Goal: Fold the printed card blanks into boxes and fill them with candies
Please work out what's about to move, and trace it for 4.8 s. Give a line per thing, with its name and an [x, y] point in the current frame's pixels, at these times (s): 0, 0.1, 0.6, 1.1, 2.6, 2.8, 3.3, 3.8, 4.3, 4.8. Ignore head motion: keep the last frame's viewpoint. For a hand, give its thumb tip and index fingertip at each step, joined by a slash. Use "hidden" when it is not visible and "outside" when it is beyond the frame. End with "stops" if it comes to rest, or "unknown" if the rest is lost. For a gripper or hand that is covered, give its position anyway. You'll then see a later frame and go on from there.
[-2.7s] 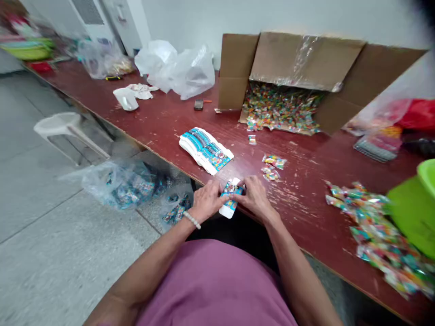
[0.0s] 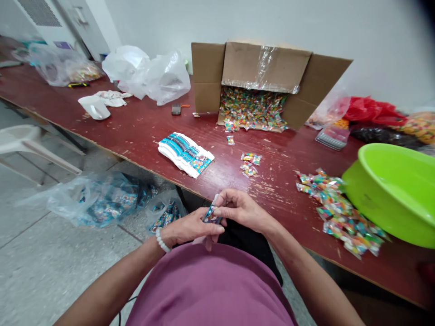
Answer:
blue printed card box: [211, 215] [210, 209] [205, 213] [205, 207] [204, 218] [205, 218] [202, 223] [192, 232] [197, 214] [206, 215]
small clear candy packet: [249, 172] [249, 172] [249, 172] [249, 172] [249, 172] [249, 172] [249, 172] [247, 173] [228, 187] [213, 200]
left hand: [227, 233]/[222, 233] [224, 223]/[217, 230] [219, 232]/[219, 220] [225, 213]/[220, 215] [205, 194]/[214, 194] [208, 194]/[218, 194] [207, 197]/[212, 195] [194, 224]/[190, 218] [203, 215]/[204, 207] [209, 220]/[213, 206]
right hand: [211, 211]/[217, 210] [211, 210]/[216, 205] [216, 236]/[203, 191] [212, 202]/[209, 204] [208, 199]/[211, 201] [208, 198]/[209, 198] [207, 209]/[203, 210] [249, 170]/[253, 170] [232, 181]/[234, 180] [218, 195]/[216, 195]

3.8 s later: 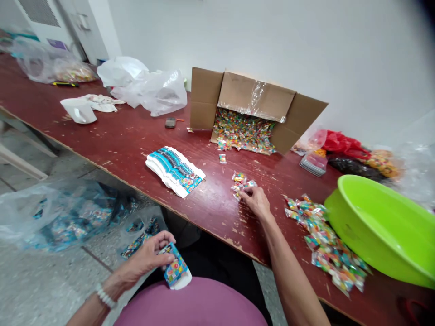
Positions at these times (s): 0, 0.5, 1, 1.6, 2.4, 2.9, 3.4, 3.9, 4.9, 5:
blue printed card box: [175, 266] [183, 244] [193, 247] [190, 251] [189, 254] [144, 241] hidden hidden hidden hidden
small clear candy packet: [239, 195] [220, 213] [203, 230] hidden hidden hidden hidden hidden hidden hidden
left hand: [177, 256]/[174, 246] [190, 246]/[192, 234] [196, 254]/[202, 234] [198, 228]/[204, 222] [193, 223]/[206, 221] [148, 219]/[152, 212] [190, 186]/[181, 174] [192, 188]/[185, 180] [192, 184]/[189, 180] [194, 186]/[191, 183]
right hand: [241, 192]/[244, 192] [224, 207]/[226, 204] [209, 223]/[206, 223] [197, 234]/[196, 224] [197, 234]/[197, 241] [196, 241]/[194, 231] [198, 237]/[195, 233] [200, 235]/[196, 232] [209, 206]/[208, 199] [211, 202]/[210, 194]

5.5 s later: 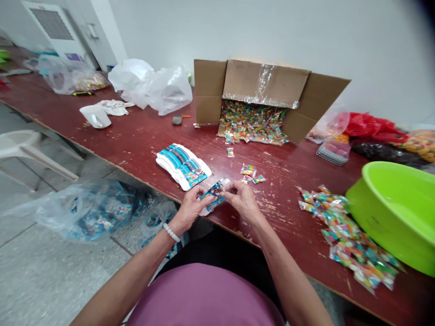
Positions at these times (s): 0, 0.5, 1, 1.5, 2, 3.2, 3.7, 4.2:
blue printed card box: [215, 205] [217, 202] [215, 216] [211, 219] [215, 219] [209, 233] [206, 244] [193, 245]
left hand: [217, 195]/[210, 196] [209, 185]/[208, 177] [227, 234]/[226, 230] [229, 224]/[225, 224] [218, 215]/[207, 193] [208, 207]/[220, 229] [209, 214]/[222, 215] [198, 245]/[197, 224]
right hand: [220, 192]/[223, 192] [227, 196]/[229, 199] [221, 217]/[222, 219] [217, 211]/[219, 209] [220, 206]/[223, 194] [215, 214]/[214, 215] [214, 225]/[212, 226] [235, 187]/[234, 182]

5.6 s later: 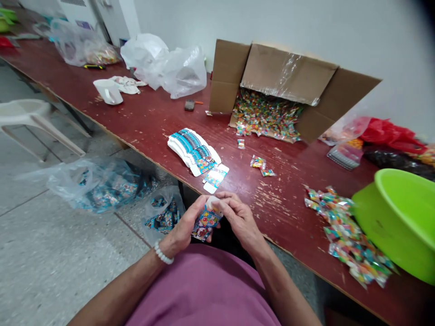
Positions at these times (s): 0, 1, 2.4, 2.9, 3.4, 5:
right hand: [217, 203]/[211, 211] [212, 210]/[213, 211] [207, 225]/[206, 222] [204, 225]/[203, 223] [203, 226]/[202, 225] unknown

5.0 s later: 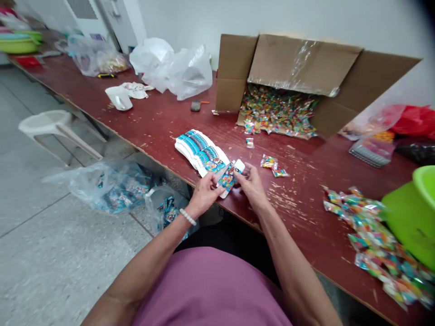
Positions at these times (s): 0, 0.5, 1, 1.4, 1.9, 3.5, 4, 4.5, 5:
blue printed card box: [229, 178] [226, 209] [223, 206] [227, 207] [223, 224] [187, 253] [213, 228] [212, 228] [218, 245]
left hand: [225, 190]/[219, 186] [239, 232]/[244, 227] [240, 214]/[237, 209] [230, 212]/[220, 189] [228, 208]/[223, 193] [192, 256]/[190, 252] [222, 233]/[222, 220] [212, 207]/[226, 216] [223, 213]/[232, 224]

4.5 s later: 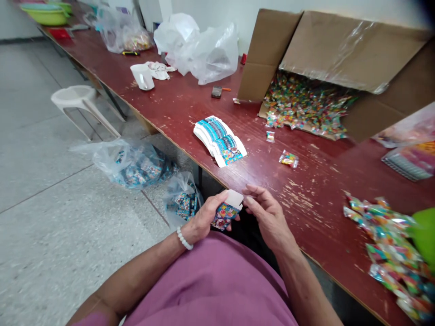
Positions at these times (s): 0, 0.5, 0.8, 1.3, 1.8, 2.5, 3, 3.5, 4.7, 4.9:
blue printed card box: [226, 212] [230, 228] [234, 228] [228, 223] [226, 215] [227, 218] [225, 220] [225, 223] stops
left hand: [229, 191]/[240, 203] [239, 199]/[246, 211] [241, 202]/[253, 212] [232, 195]/[245, 209] [222, 188]/[238, 196] [225, 190]/[241, 197] [226, 191]/[240, 200] [230, 195]/[243, 201] [231, 195]/[239, 216] [232, 196]/[234, 213]
right hand: [244, 199]/[242, 191] [244, 217]/[239, 214] [243, 214]/[242, 217] [238, 205]/[237, 207] [237, 206]/[240, 206] [241, 209]/[233, 209] [237, 207]/[237, 195] [234, 209]/[233, 213] [235, 211]/[230, 211] [233, 214]/[227, 211]

